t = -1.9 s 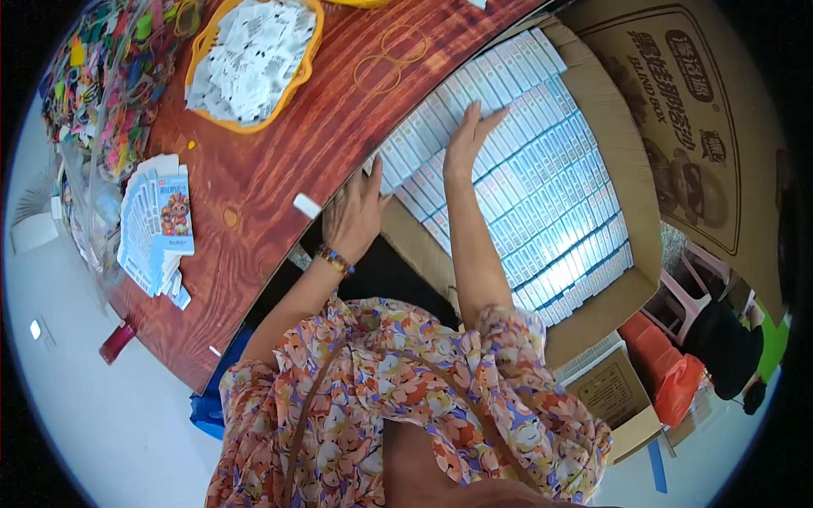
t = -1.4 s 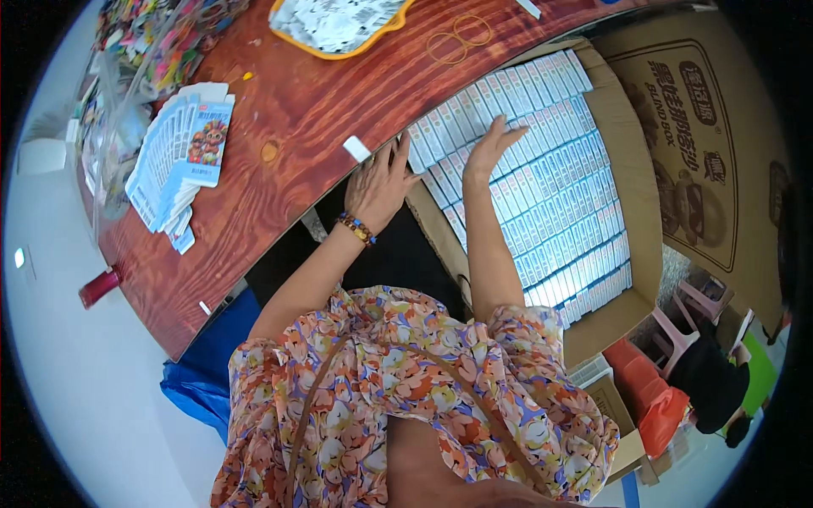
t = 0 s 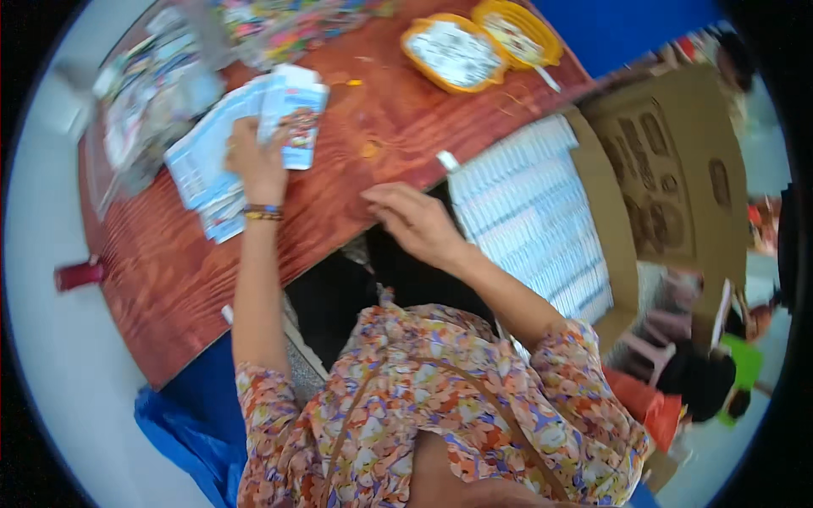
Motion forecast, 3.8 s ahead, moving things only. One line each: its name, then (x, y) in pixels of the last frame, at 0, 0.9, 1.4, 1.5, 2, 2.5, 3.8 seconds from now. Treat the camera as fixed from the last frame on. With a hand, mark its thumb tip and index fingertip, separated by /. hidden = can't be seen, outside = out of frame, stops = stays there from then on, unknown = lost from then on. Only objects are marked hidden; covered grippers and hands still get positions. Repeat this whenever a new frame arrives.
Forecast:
light blue cartoon blind box: (293, 121) (287, 181) (280, 192) (278, 192) (291, 220) (300, 235) (308, 240)
left hand: (285, 128)/(257, 125) (317, 214)/(257, 167) (298, 201)/(261, 191) (288, 200)/(262, 191) (290, 227)/(262, 201) (300, 237)/(276, 207) (312, 239)/(278, 198)
right hand: (380, 211)/(369, 196) (297, 144)/(305, 150) (303, 179)/(290, 155) (308, 173)/(292, 151) (307, 186)/(291, 176) (307, 190)/(296, 180) (322, 210)/(292, 202)

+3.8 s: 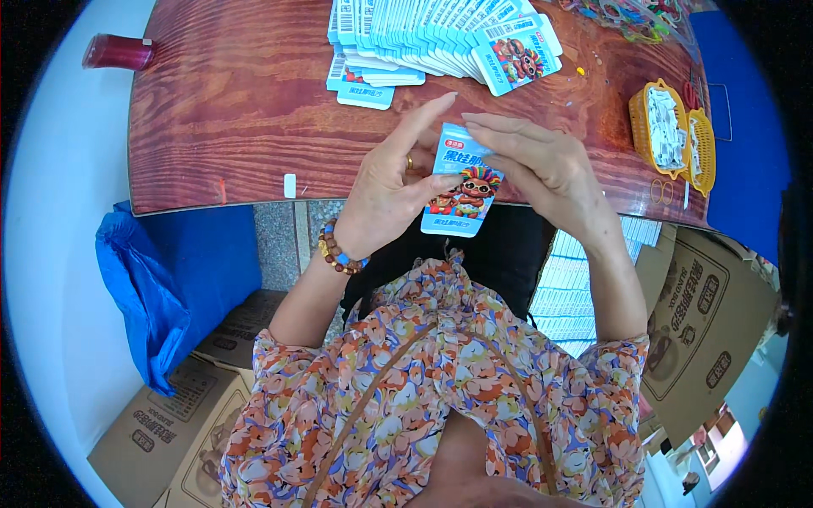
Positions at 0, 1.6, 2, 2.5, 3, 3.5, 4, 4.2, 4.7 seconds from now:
light blue cartoon blind box: (462, 182) (321, 116) (340, 102) (384, 99) (431, 84) (459, 93) (461, 80) (473, 89) (473, 62)
blue card in clear wrapper: hidden outside outside outside (492, 52) (498, 81) (487, 58) (479, 77) (479, 53)
left hand: (458, 180)/(447, 110) (379, 136)/(314, 76) (384, 139)/(329, 79) (416, 133)/(357, 76) (461, 119)/(406, 46) (473, 126)/(442, 52) (474, 114)/(440, 45) (477, 128)/(444, 56) (477, 105)/(439, 26)
right hand: (494, 162)/(472, 131) outside outside unknown

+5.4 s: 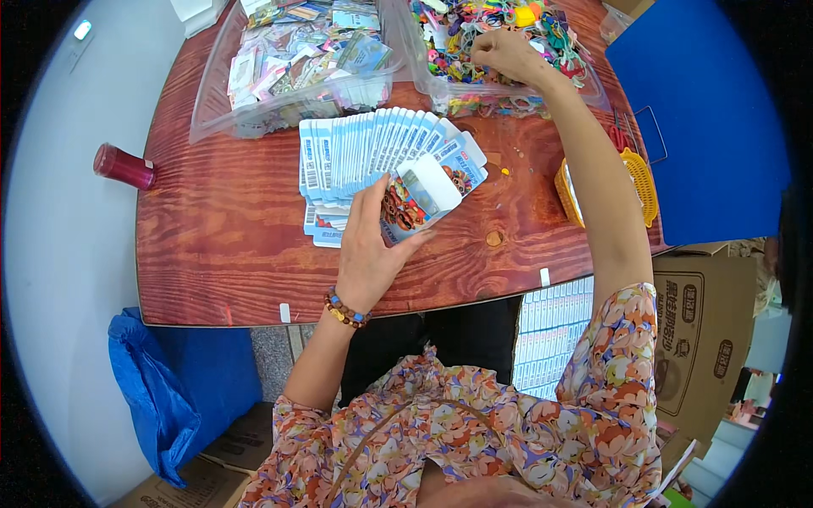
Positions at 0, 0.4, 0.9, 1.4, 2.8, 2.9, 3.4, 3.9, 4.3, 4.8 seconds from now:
light blue cartoon blind box: (414, 201) (404, 190) (402, 183) (405, 188) (400, 207) (404, 207) (413, 217) (402, 221) (408, 225) (431, 196)
blue card in clear wrapper: (418, 192) (407, 183) (403, 173) hidden (402, 200) (405, 200) (406, 213) (397, 218) (404, 224) (433, 190)
left hand: (429, 234)/(388, 175) (422, 224)/(378, 170) (414, 212)/(370, 165) (422, 217)/(374, 167) (413, 236)/(373, 184) (416, 238)/(376, 183) (418, 244)/(385, 174) (412, 243)/(381, 178) (405, 255)/(381, 186) (443, 230)/(409, 171)
right hand: (474, 59)/(476, 61) (454, 75)/(452, 63) (474, 61)/(462, 51) (442, 168)/(438, 153) (447, 70)/(448, 68) (444, 71)/(438, 64) (434, 71)/(431, 65) (436, 60)/(436, 57) (464, 43)/(470, 33) (529, 28)/(521, 33)

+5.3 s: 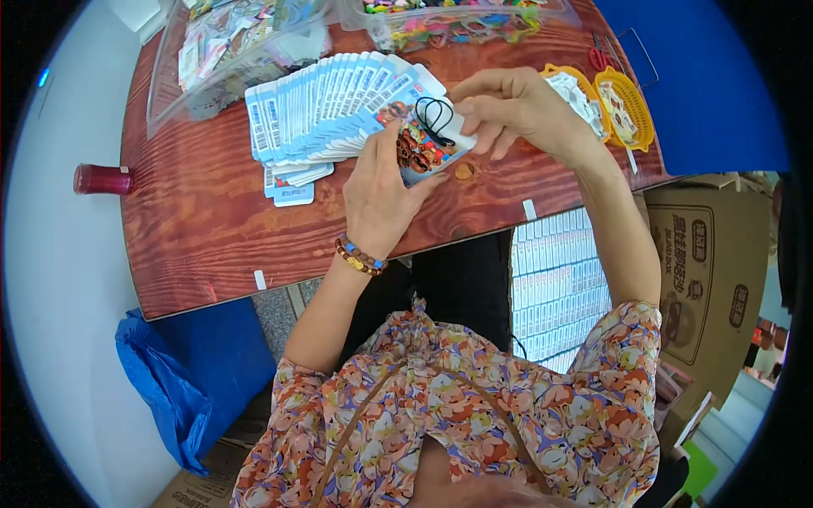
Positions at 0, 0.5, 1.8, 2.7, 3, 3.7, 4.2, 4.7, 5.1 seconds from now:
light blue cartoon blind box: (428, 142) (472, 149) (482, 158) (497, 162) (483, 165) (493, 157) (486, 165) stops
black cord trinket: (434, 118) (479, 128) (489, 138) (505, 145) hidden hidden hidden hidden hidden
small white sachet: hidden hidden (584, 112) (516, 142) hidden hidden hidden hidden hidden
small cartoon sticker: hidden hidden hidden hidden hidden hidden hidden (630, 109) (512, 158)
left hand: (440, 179)/(399, 121) (474, 182)/(450, 118) (483, 192)/(466, 124) (490, 194)/(483, 130) (483, 195)/(473, 132) (493, 190)/(477, 128) (488, 195)/(476, 135) (488, 194)/(471, 132) (491, 197)/(475, 138)
right hand: (465, 105)/(450, 105) (563, 120)/(566, 117) (581, 113)/(581, 113) (524, 143)/(521, 142) (509, 160)/(498, 150) (536, 161)/(530, 125) (615, 109)/(618, 104) (628, 110)/(630, 111) (524, 150)/(520, 149)

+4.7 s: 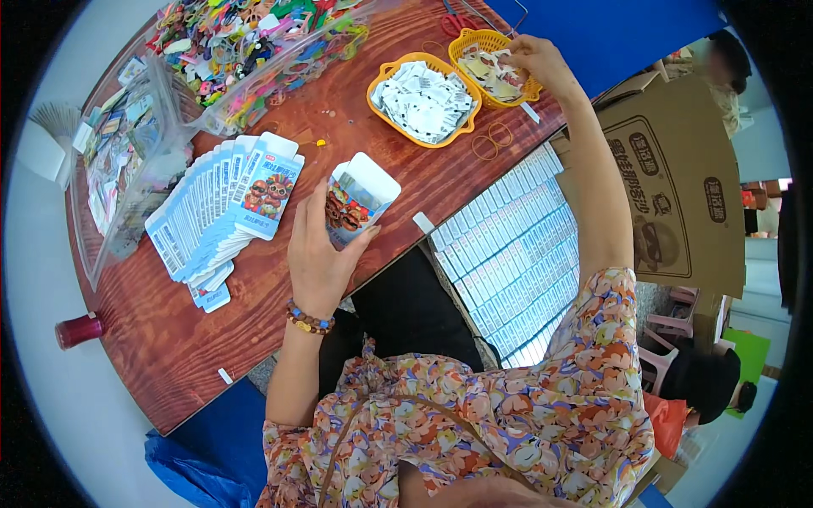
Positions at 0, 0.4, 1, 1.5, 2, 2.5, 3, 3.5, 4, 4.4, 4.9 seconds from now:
light blue cartoon blind box: (354, 201) (360, 200) (318, 193) (351, 236) (360, 254) (366, 257) (389, 278) (378, 274) (384, 274) (493, 268) (461, 270)
small cartoon sticker: (506, 57) (370, 187) hidden hidden hidden hidden hidden hidden hidden hidden hidden
left hand: (372, 228)/(326, 179) (378, 228)/(331, 183) (339, 222)/(299, 186) (323, 235)/(299, 191) (336, 250)/(323, 212) (343, 258)/(330, 217) (377, 276)/(350, 233) (372, 275)/(358, 233) (372, 280)/(368, 251) (410, 314)/(405, 272) (279, 292)/(263, 267)
right hand: (503, 59)/(506, 59) (377, 173)/(375, 174) (332, 230)/(336, 196) (364, 227)/(362, 204) (369, 231)/(369, 217) (375, 229)/(361, 211) (409, 252)/(388, 235) (394, 254)/(368, 232) (411, 268)/(395, 237) (498, 273)/(500, 259) (454, 267)/(454, 257)

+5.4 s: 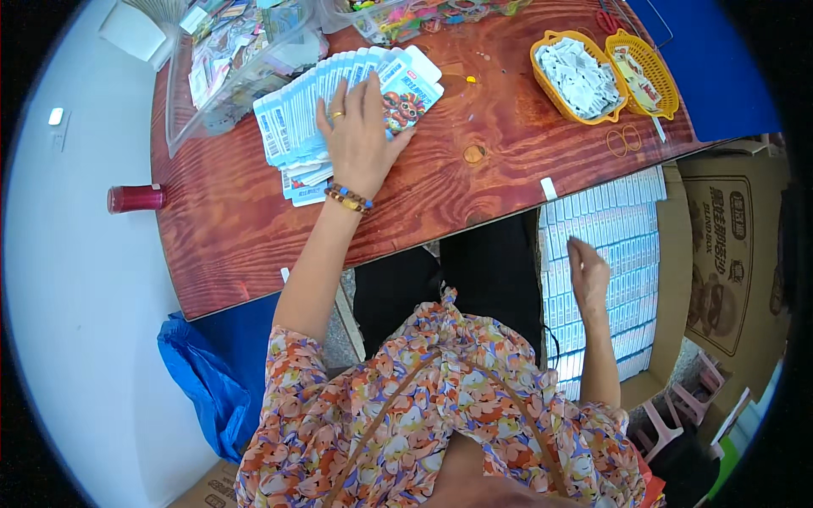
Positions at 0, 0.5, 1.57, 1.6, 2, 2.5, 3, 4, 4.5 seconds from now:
light blue cartoon blind box: (404, 105) (446, 187) (437, 242) (435, 243) (445, 252) (438, 251) (439, 246) (300, 202) (310, 157)
blue card in clear wrapper: hidden hidden hidden hidden hidden hidden hidden (231, 53) (248, 27)
left hand: (409, 131)/(373, 76) (448, 225)/(414, 150) (401, 234)/(384, 191) (400, 236)/(388, 194) (435, 247)/(425, 207) (428, 247)/(406, 205) (428, 242)/(421, 198) (334, 194)/(249, 176) (342, 175)/(280, 146)
right hand: (571, 250)/(573, 239) (464, 170)/(454, 144) (439, 217)/(438, 203) (439, 219)/(438, 206) (464, 203)/(451, 189) (457, 209)/(444, 198) (464, 221)/(447, 193) (314, 180)/(313, 180) outside

